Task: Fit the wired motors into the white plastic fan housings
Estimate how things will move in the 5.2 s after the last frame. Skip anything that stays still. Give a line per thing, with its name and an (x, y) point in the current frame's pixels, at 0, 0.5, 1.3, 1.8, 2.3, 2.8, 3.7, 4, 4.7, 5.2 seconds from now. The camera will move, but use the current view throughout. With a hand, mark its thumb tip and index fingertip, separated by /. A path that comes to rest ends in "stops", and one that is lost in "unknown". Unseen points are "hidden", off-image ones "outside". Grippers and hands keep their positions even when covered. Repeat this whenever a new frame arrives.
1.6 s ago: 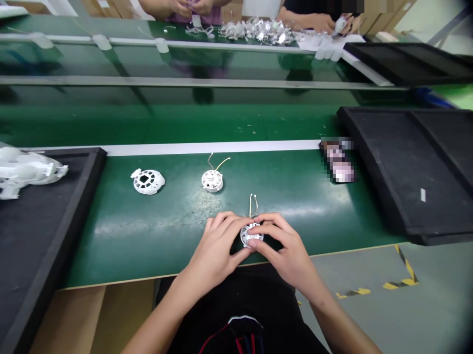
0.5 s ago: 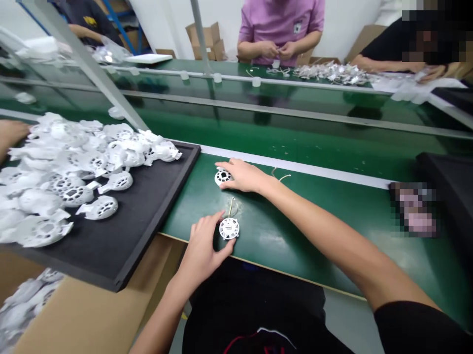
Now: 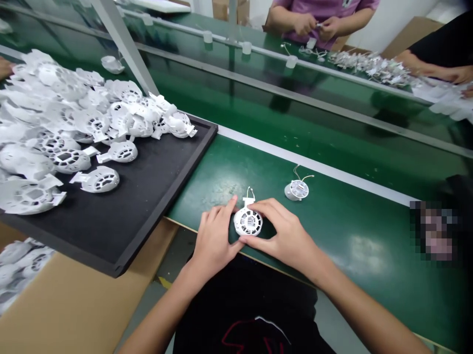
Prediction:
white plastic fan housing: (248, 220) (247, 221) (295, 117) outside stops
round white motor with wires: (297, 190) (297, 190) (297, 190) (297, 190) (297, 190) (297, 190) (298, 203) (291, 225) (296, 230) hidden
white plastic fan housing: hidden hidden hidden hidden (308, 216) hidden (381, 264) (392, 247) (339, 231) outside
white plastic fan housing: hidden hidden hidden hidden (261, 197) (309, 219) (369, 220) stops
white plastic fan housing: hidden hidden hidden hidden (244, 199) (271, 229) (221, 186) stops
left hand: (245, 233)/(237, 197) (242, 234)/(241, 200) (283, 130)/(285, 120) (202, 126)/(189, 129) (270, 226)/(261, 199) (270, 234)/(261, 187) (299, 214)/(305, 184) (292, 239)/(302, 203) (290, 242)/(302, 202) (334, 163)/(330, 152)
right hand: (244, 239)/(246, 210) (243, 236)/(243, 212) (340, 175)/(339, 163) (376, 156)/(365, 146) (322, 241)/(321, 203) (300, 232)/(302, 203) (321, 255)/(322, 229) (310, 245)/(322, 216) (290, 238)/(298, 217) (341, 220)/(349, 186)

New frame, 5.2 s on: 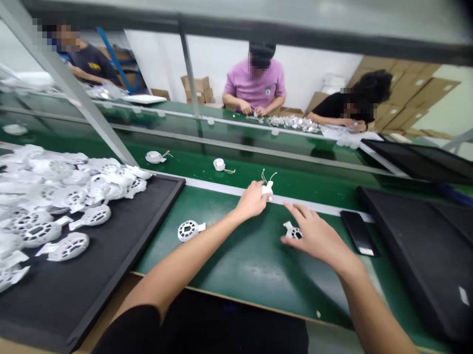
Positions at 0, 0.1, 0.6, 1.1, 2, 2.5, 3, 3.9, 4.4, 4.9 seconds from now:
white plastic fan housing: (266, 190) (263, 174) (167, 156) stops
white plastic fan housing: (293, 232) (295, 235) (297, 214) (304, 213) (298, 208) (297, 210) (273, 222) (309, 207) (272, 166) (236, 163)
round white motor with wires: (219, 164) (219, 164) (216, 158) (273, 234) (270, 230) (271, 231) (272, 231) hidden hidden hidden
left hand: (268, 196)/(267, 188) (269, 183)/(268, 176) (220, 162)/(216, 156) (272, 226)/(266, 220) (271, 241)/(271, 227) (270, 244)/(270, 212) (265, 242)/(268, 209) (298, 211)/(296, 206) (267, 173)/(270, 169) (187, 242)/(205, 222)
right hand: (282, 239)/(282, 210) (292, 239)/(286, 217) (293, 215)/(292, 208) (295, 216)/(292, 208) (271, 233)/(269, 230) (296, 215)/(298, 204) (270, 239)/(270, 221) (294, 214)/(289, 204) (300, 208)/(300, 196) (282, 222)/(279, 210)

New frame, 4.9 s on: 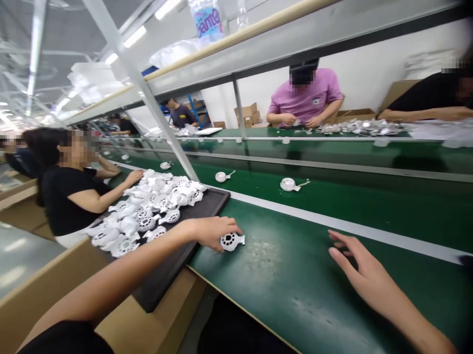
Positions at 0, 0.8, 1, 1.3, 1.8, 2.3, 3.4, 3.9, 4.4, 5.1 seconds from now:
white plastic fan housing: (231, 240) (227, 211) stops
round white motor with wires: hidden (327, 208) (327, 208) (327, 208) (318, 212) (317, 244) (322, 253) stops
white plastic fan housing: hidden (184, 191) (192, 181) (320, 244) (378, 236) (379, 244) (379, 244) (379, 244) (361, 242) (323, 252)
left hand: (227, 248)/(243, 232) (191, 195)/(186, 188) (204, 186)/(198, 179) (318, 242)/(318, 228) (324, 223)/(325, 211) (318, 245)/(320, 243) (325, 265)/(326, 248) (326, 264)/(325, 246) (322, 265)/(324, 235) (317, 263)/(321, 227)
right hand: (333, 249)/(329, 233) (323, 259)/(317, 242) (324, 256)/(317, 241) (326, 259)/(322, 233) (372, 242)/(378, 220) (331, 248)/(326, 247) (321, 257)/(328, 253) (335, 245)/(332, 240) (354, 245)/(353, 234) (315, 262)/(320, 240)

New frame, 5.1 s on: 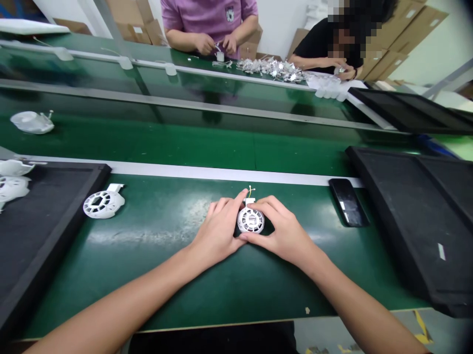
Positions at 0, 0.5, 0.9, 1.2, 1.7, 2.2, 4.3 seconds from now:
white plastic fan housing: (251, 219) (249, 219) (256, 222) (262, 222) (263, 221) (273, 218) hidden
left hand: (246, 231)/(246, 192) (244, 232)/(247, 192) (247, 214)/(248, 207) (253, 214)/(253, 202) (253, 212)/(250, 198) (253, 204)/(249, 191) outside
right hand: (244, 236)/(247, 209) (242, 233)/(247, 208) (243, 234)/(247, 209) (257, 227)/(257, 195) (258, 216)/(251, 194) (252, 221)/(254, 190) unknown

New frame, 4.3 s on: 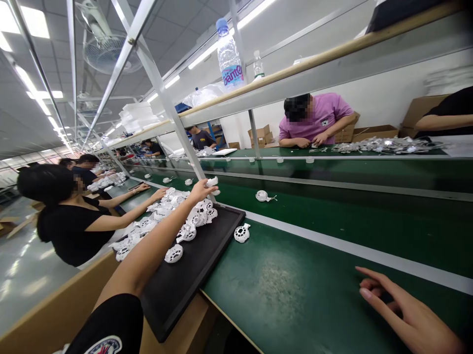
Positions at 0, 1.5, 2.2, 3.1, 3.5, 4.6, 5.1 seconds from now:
white plastic fan housing: (211, 183) (377, 303) (374, 300) stops
white plastic fan housing: hidden hidden (194, 222) (335, 321) (319, 294) (264, 235) (265, 232)
white plastic fan housing: hidden hidden hidden (334, 333) (327, 303) (259, 233) hidden
left hand: (220, 186)/(218, 183) (238, 265)/(238, 253) (200, 225)/(204, 214) (322, 304)/(318, 270) (327, 299)/(308, 266) (272, 242)/(268, 232) (275, 239)/(272, 222)

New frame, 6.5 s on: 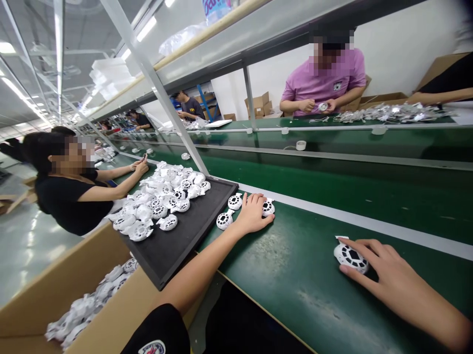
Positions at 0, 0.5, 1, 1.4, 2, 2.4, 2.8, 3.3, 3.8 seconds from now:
white plastic fan housing: (168, 222) (168, 221) (239, 241) (241, 232) (238, 225) stops
white plastic fan housing: hidden hidden hidden hidden (138, 229) (244, 252) (266, 255) (254, 232) (256, 229)
white plastic fan housing: hidden hidden hidden hidden hidden (251, 255) (299, 267) (300, 267) (303, 267)
left hand: (274, 216)/(269, 201) (183, 218)/(182, 213) (233, 247)/(234, 239) (240, 239)/(243, 228) (147, 234)/(142, 233) (246, 257)/(249, 256) (264, 255)/(265, 244) (254, 240)/(261, 230) (319, 313)/(319, 275)

